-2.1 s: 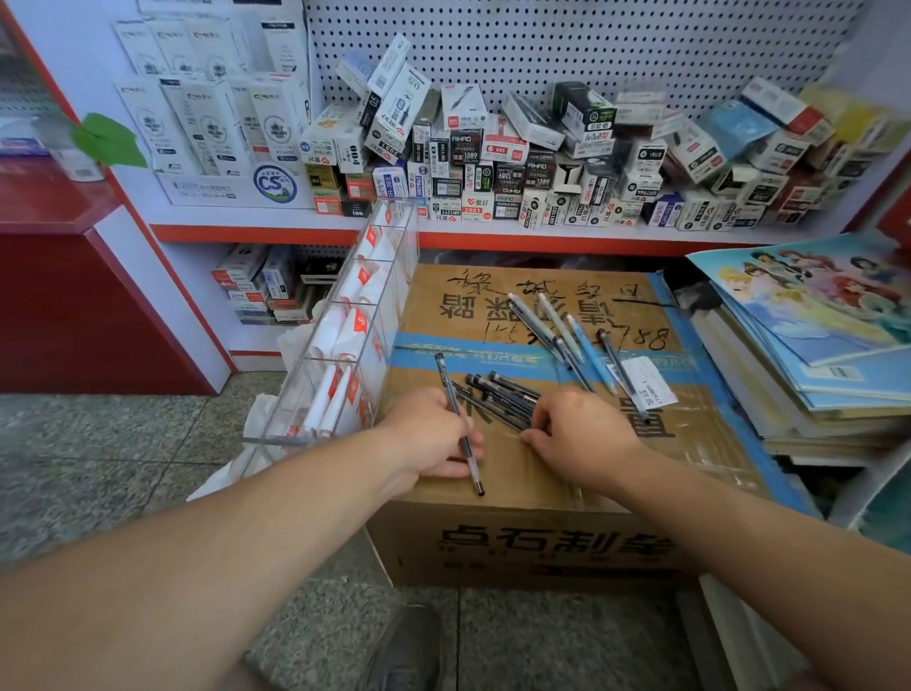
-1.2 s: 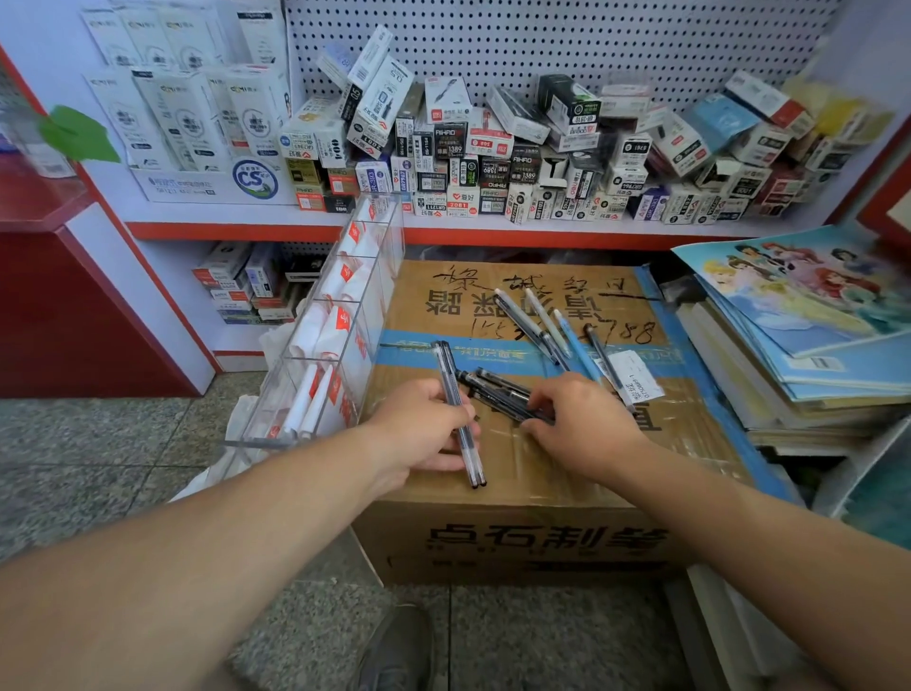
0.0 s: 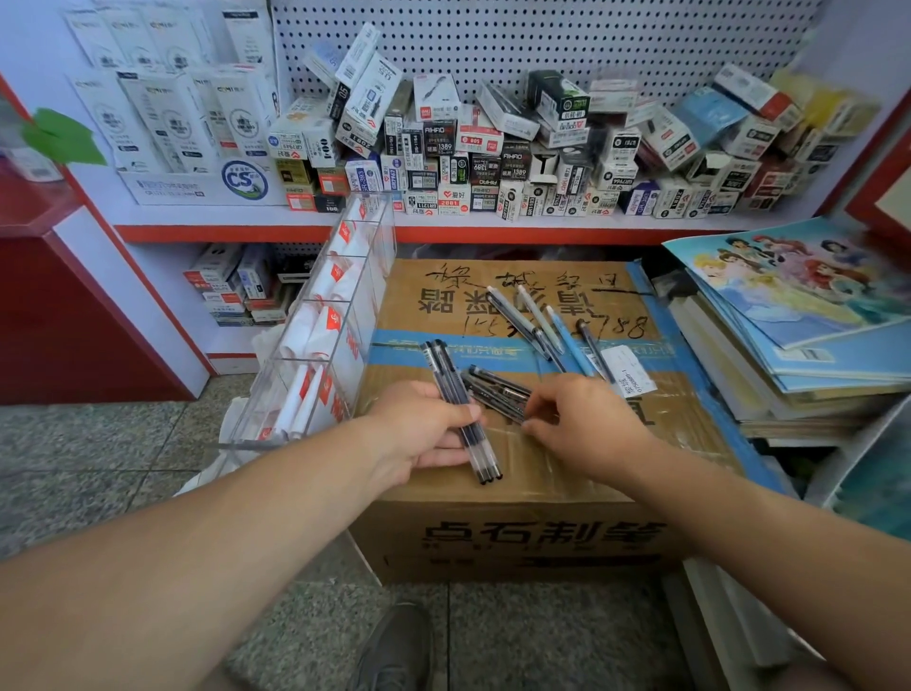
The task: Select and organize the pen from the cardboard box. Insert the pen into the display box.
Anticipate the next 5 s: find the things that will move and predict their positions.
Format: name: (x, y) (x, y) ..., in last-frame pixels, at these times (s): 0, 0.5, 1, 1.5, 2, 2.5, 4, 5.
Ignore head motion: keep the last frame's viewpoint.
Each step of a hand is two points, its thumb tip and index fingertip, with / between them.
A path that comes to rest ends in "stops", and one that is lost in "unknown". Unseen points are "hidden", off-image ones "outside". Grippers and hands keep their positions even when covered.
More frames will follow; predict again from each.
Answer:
bunch of black gel pens: (463, 410) (473, 406) (614, 413) outside hidden hidden hidden hidden
black gel pen: (498, 402) (510, 399) (688, 414) hidden hidden hidden hidden hidden
left hand: (480, 416)/(479, 406) (490, 412)/(488, 400) (633, 428)/(637, 413) outside unknown
right hand: (523, 418)/(524, 415) (529, 417)/(539, 422) (678, 413)/(688, 424) unknown

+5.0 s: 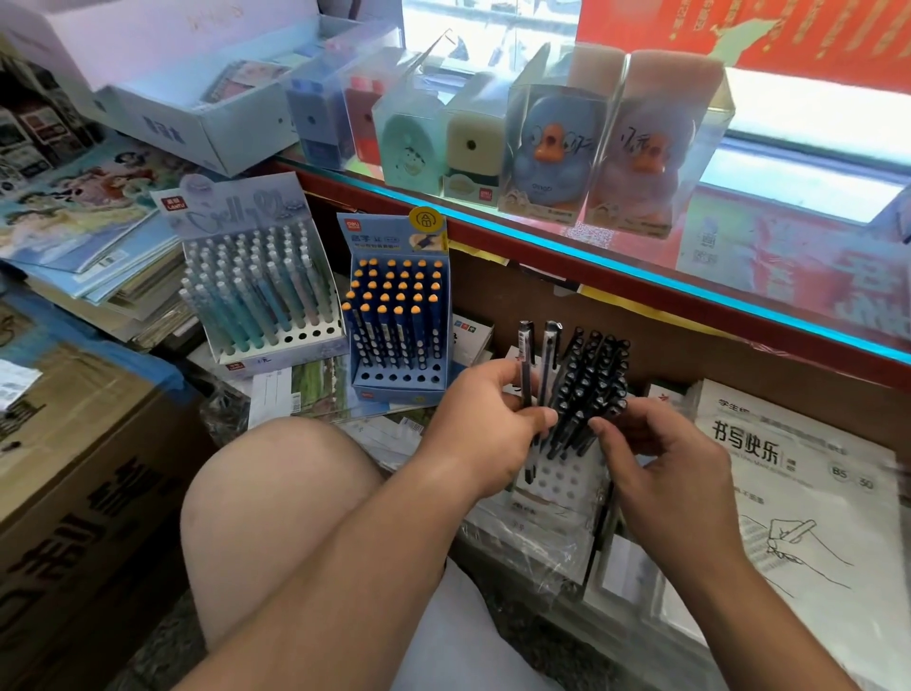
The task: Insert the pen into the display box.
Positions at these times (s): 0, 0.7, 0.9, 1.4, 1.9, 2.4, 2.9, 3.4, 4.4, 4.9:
bunch of black gel pens: (537, 399) (539, 396) (547, 399) (548, 408) (532, 395) (544, 398) (576, 423) (563, 431) (550, 442) (548, 440)
left hand: (553, 410)/(553, 392) (555, 407)/(556, 397) (560, 414)/(561, 404) (569, 421)/(578, 403) (552, 406)/(548, 375) (566, 408)/(552, 404) (569, 439)/(582, 412) (530, 483)/(519, 437) (530, 479)/(522, 453) (529, 480)/(521, 452)
right hand: (592, 426)/(600, 423) (570, 442)/(581, 438) (569, 426)/(596, 425) (639, 374)/(634, 374) (621, 420)/(616, 406) (602, 431)/(617, 425) (586, 398)/(578, 384) (566, 427)/(568, 397) (554, 432)/(569, 421) (550, 437)/(556, 413)

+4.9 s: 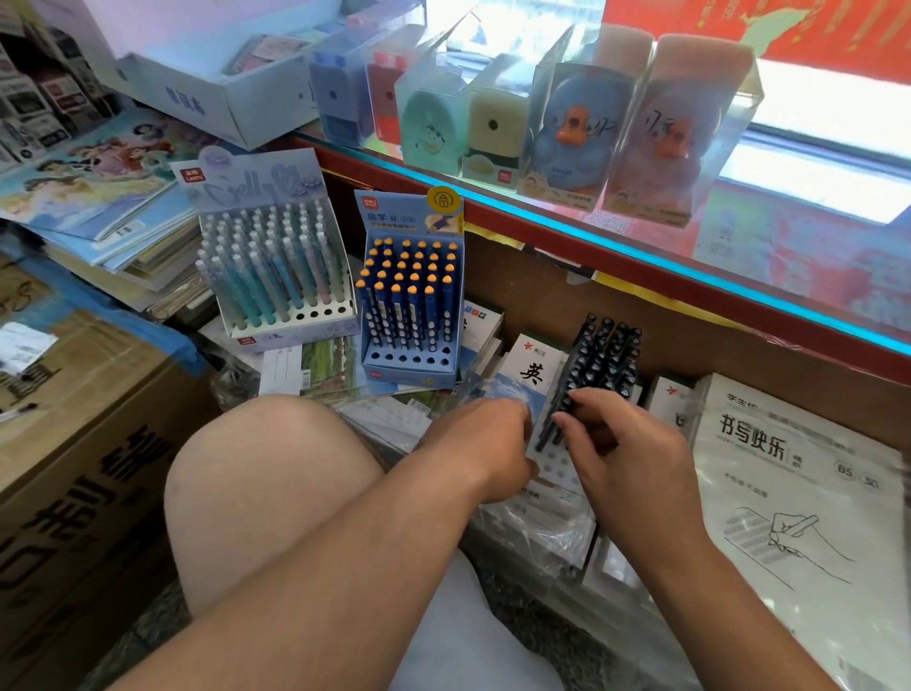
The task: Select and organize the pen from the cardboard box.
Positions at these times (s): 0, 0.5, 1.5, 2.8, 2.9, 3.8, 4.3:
left hand: (535, 462)/(527, 436) (412, 306)/(387, 270) outside outside outside outside outside
right hand: (559, 419)/(565, 396) (429, 381)/(429, 319) outside outside outside outside outside

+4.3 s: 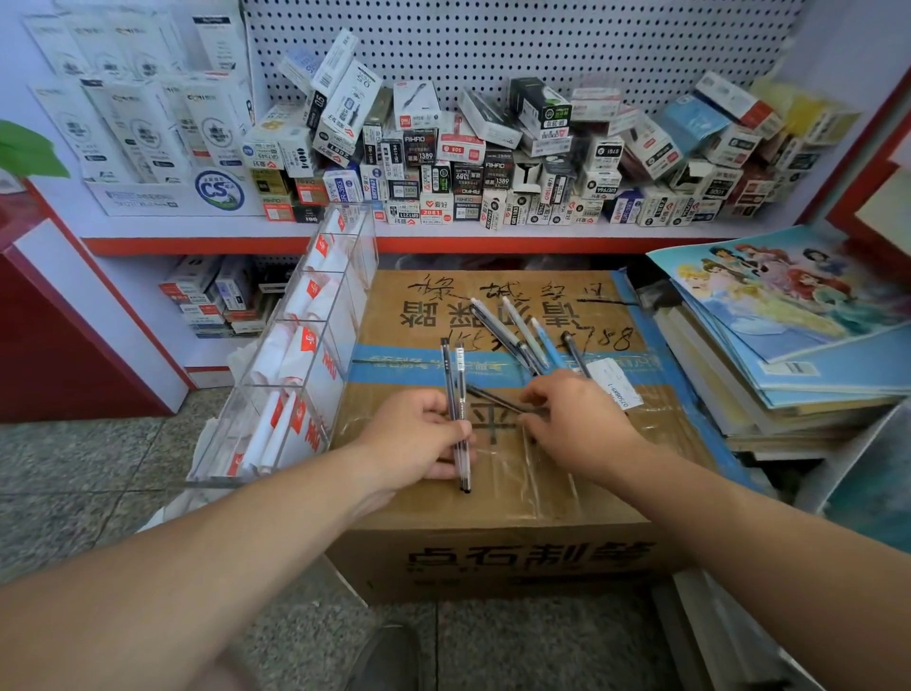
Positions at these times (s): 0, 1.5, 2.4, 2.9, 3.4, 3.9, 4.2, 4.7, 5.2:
bunch of black gel pens: (458, 415) (489, 418) (498, 411) (495, 414) (487, 400) (471, 396) (459, 397) stops
black gel pen: hidden (505, 338) (505, 338) (505, 338) (505, 338) (505, 338) (501, 337) (503, 387) (502, 394)
left hand: (466, 430)/(471, 421) (507, 427)/(509, 426) (526, 432)/(522, 413) (521, 437)/(516, 419) (509, 415)/(513, 399) (502, 414)/(495, 395) (487, 416)/(480, 394) (485, 416)/(478, 396) (480, 416)/(471, 393)
right hand: (521, 409)/(520, 397) (559, 409)/(563, 414) (542, 413)/(547, 415) (588, 398)/(600, 406) (509, 422)/(520, 411) (507, 397)/(511, 399) (517, 361)/(527, 355) (522, 414)/(527, 413) (492, 394)/(506, 393)

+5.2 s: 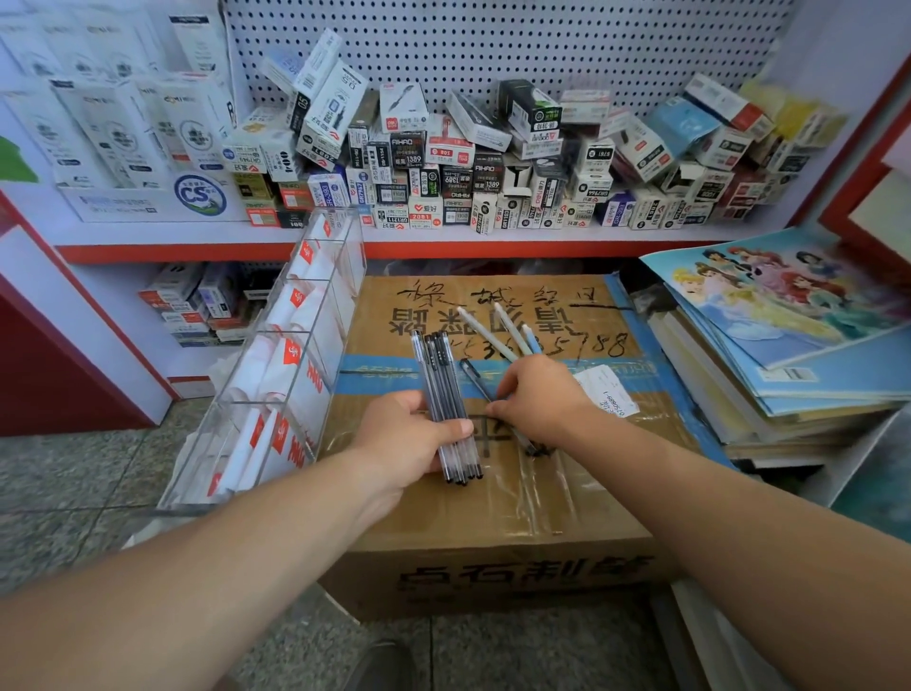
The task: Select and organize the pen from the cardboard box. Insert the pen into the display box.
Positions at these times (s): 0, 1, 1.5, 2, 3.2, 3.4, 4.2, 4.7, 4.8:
bunch of black gel pens: (447, 407) outside hidden hidden hidden hidden hidden hidden hidden
left hand: (473, 429)/(463, 404) outside unknown

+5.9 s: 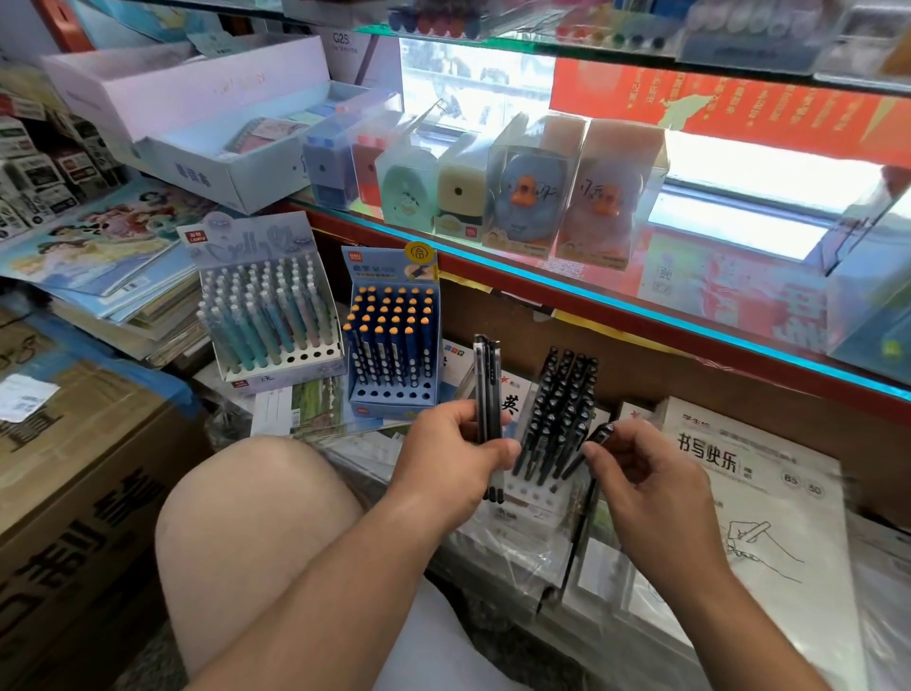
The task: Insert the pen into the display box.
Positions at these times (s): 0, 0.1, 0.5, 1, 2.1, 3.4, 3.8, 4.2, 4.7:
bunch of black gel pens: (490, 416) (490, 417) (493, 421) (497, 425) (469, 412) (498, 430) (489, 414) (507, 423) (554, 443)
left hand: (518, 444)/(512, 424) (518, 444)/(512, 423) (518, 448)/(514, 424) (523, 456)/(519, 432) (498, 437)/(483, 417) (518, 470)/(523, 409) (506, 451)/(496, 428) (517, 459)/(502, 443) (539, 479)/(552, 463)
right hand: (583, 451)/(589, 457) (580, 453)/(586, 456) (579, 443)/(583, 445) (557, 459)/(573, 461) (543, 439)/(544, 426) (579, 414)/(584, 412) (557, 447)/(561, 434) (529, 465)/(540, 456) (576, 413)/(573, 404)

